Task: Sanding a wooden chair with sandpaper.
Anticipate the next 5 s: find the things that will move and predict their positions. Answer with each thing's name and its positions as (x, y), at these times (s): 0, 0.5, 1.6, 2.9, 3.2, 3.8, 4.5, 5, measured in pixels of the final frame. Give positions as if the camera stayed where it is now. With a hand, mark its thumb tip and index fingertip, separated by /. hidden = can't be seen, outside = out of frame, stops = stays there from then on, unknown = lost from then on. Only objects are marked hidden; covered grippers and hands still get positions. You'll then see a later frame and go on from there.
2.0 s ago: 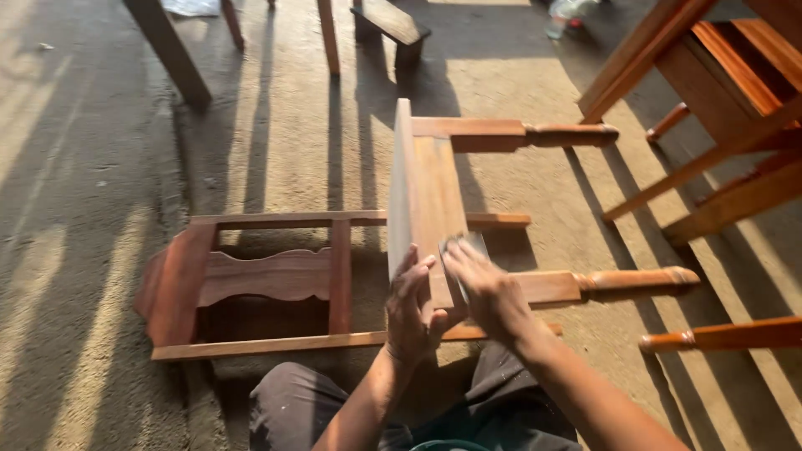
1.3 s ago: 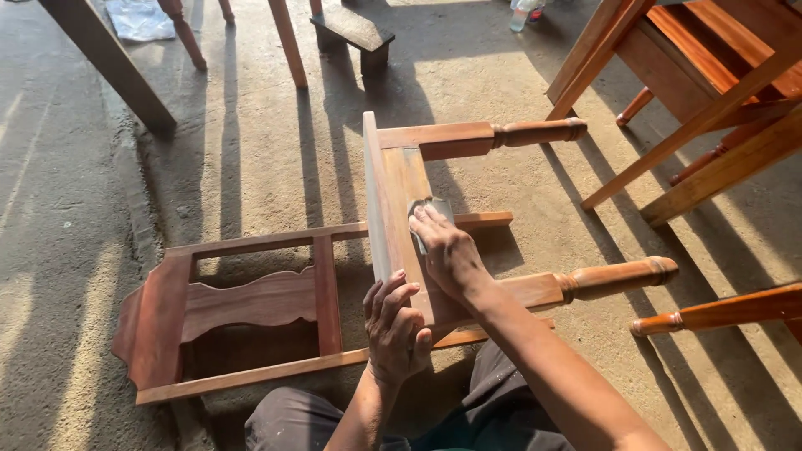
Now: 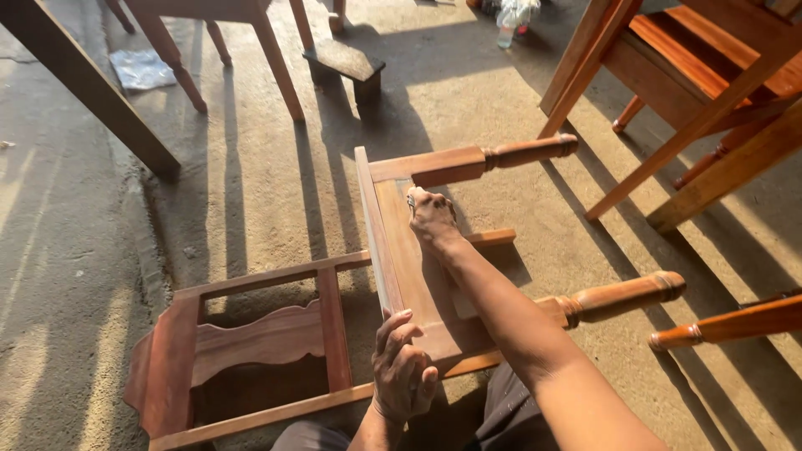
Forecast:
folded grey sandpaper: (415, 199) (409, 191) (400, 214) (393, 192) (381, 174) (378, 173) (375, 163) (376, 162)
left hand: (432, 360)/(420, 358) (431, 357)/(421, 358) (429, 361)/(418, 358) (423, 340)/(416, 352) (430, 358)/(419, 358) (429, 352)/(416, 357) (407, 332)/(415, 338) (436, 362)/(421, 360)
right hand: (421, 210)/(419, 213) (414, 200)/(408, 201) (412, 222)/(395, 215) (392, 197)/(375, 187) (382, 173)/(372, 171) (369, 164)/(367, 158) stops

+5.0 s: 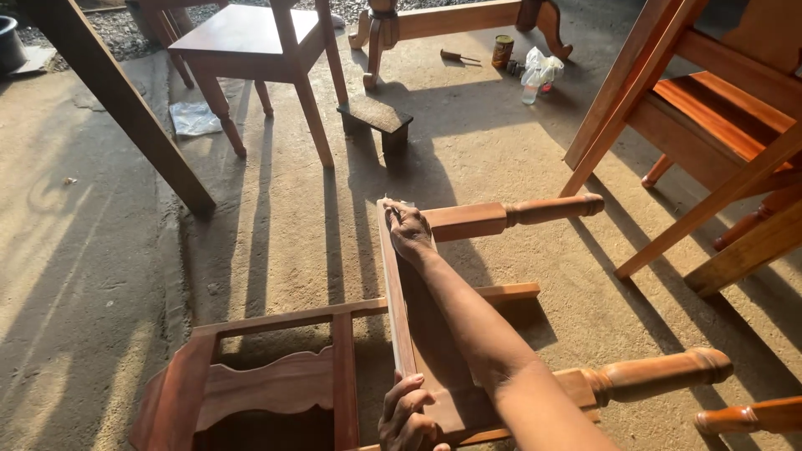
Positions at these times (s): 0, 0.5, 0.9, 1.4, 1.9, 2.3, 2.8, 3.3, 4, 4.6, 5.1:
folded grey sandpaper: (395, 208) (397, 214) (405, 237) (446, 344) (429, 330) (424, 315) (437, 338) (446, 343) (438, 309) (425, 242) (427, 272)
left hand: (442, 433)/(427, 426) (436, 419)/(424, 423) (437, 431)/(423, 421) (450, 429)/(436, 419) (443, 442)/(424, 399) (440, 444)/(422, 399) (445, 447)/(425, 402) (449, 444)/(430, 405) outside/(427, 400) (453, 443)/(440, 415) (456, 450)/(439, 422)
right hand: (391, 214)/(384, 207) (385, 210)/(377, 204) (395, 240)/(386, 226) (451, 353)/(436, 329) (420, 342)/(409, 323) (414, 332)/(402, 310) (434, 361)/(413, 333) (445, 366)/(426, 342) (437, 332)/(420, 318) (425, 261)/(409, 254) (441, 308)/(414, 288)

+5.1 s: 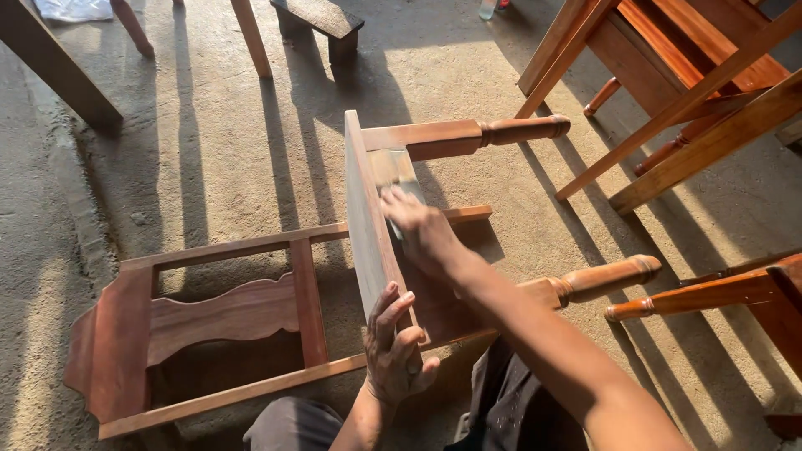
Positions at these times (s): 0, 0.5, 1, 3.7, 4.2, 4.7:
folded grey sandpaper: (401, 198) (409, 217) (414, 232) (392, 143) (367, 117) (386, 169)
left hand: (437, 352)/(417, 332) (436, 358)/(415, 327) (441, 357)/(402, 317) unknown
right hand: (414, 233)/(388, 215) (424, 250)/(401, 240) (428, 255)/(397, 254) (388, 140)/(380, 125) (367, 122)/(362, 111) (377, 174)/(370, 162)

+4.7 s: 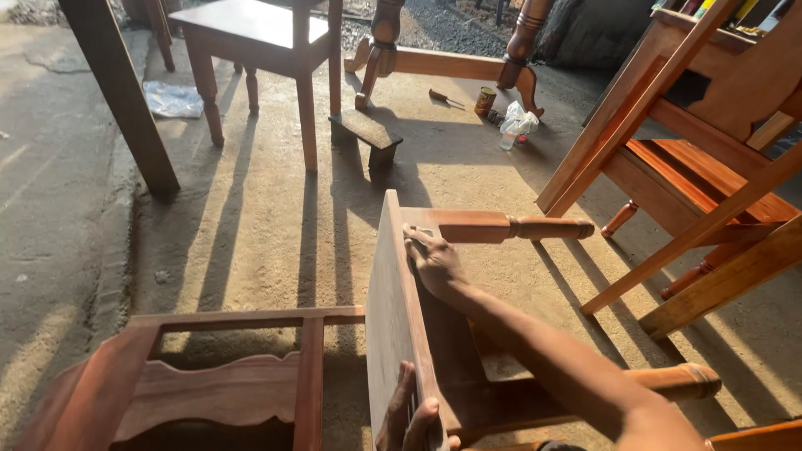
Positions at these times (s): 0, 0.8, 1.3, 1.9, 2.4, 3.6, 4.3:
folded grey sandpaper: (417, 234) (390, 197) (384, 189) (397, 263) (411, 342) (562, 383) (516, 396)
left hand: (459, 443)/(435, 400) (452, 435)/(438, 402) (445, 423)/(443, 404) (463, 438)/(433, 390) outside/(394, 406) (426, 325)/(391, 285) (420, 325)/(383, 287)
right hand: (409, 237)/(403, 226) (395, 206)/(389, 204) (387, 191)/(382, 193) (411, 290)/(393, 278) (422, 387)/(404, 357) (565, 407)/(544, 396) (523, 403)/(518, 399)

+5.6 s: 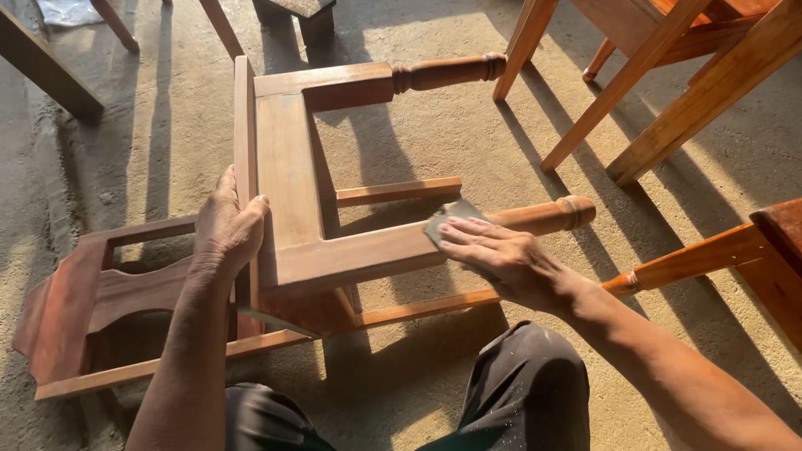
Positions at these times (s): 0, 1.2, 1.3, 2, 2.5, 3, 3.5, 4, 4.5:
folded grey sandpaper: (452, 225) (314, 260) (371, 250) (280, 263) (281, 268) (330, 236) (357, 234) (313, 230) (307, 217)
left hand: (263, 205)/(231, 168) (256, 206)/(215, 169) (253, 207)/(212, 168) (245, 205)/(202, 165) (254, 205)/(212, 168) (264, 212)/(231, 175) (262, 211)/(227, 175) (258, 204)/(219, 167) (250, 211)/(214, 174)
right hand: (451, 264)/(431, 250) (335, 296)/(311, 291) (363, 288)/(342, 284) (298, 310)/(274, 296) (298, 315)/(286, 296) (327, 267)/(310, 244) (355, 273)/(341, 264) (323, 230)/(322, 241) (320, 209)/(325, 221)

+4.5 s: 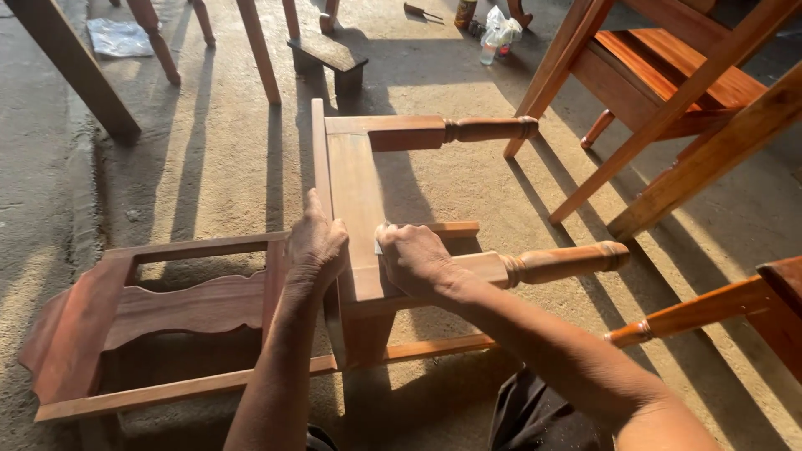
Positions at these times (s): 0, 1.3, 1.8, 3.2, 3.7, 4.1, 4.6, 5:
folded grey sandpaper: (381, 239) (554, 246) (558, 253) (543, 247) (537, 245) (534, 245) (516, 237) (501, 243)
left hand: (336, 229)/(306, 195) (347, 227)/(333, 196) (345, 231)/(328, 197) (490, 303)/(450, 265) stops
right hand: (395, 233)/(395, 245) (545, 278)/(541, 261) (558, 266)/(548, 249) (527, 276)/(529, 257) (534, 267)/(527, 253) (536, 267)/(525, 253) (520, 259)/(511, 250) (507, 259)/(501, 265)

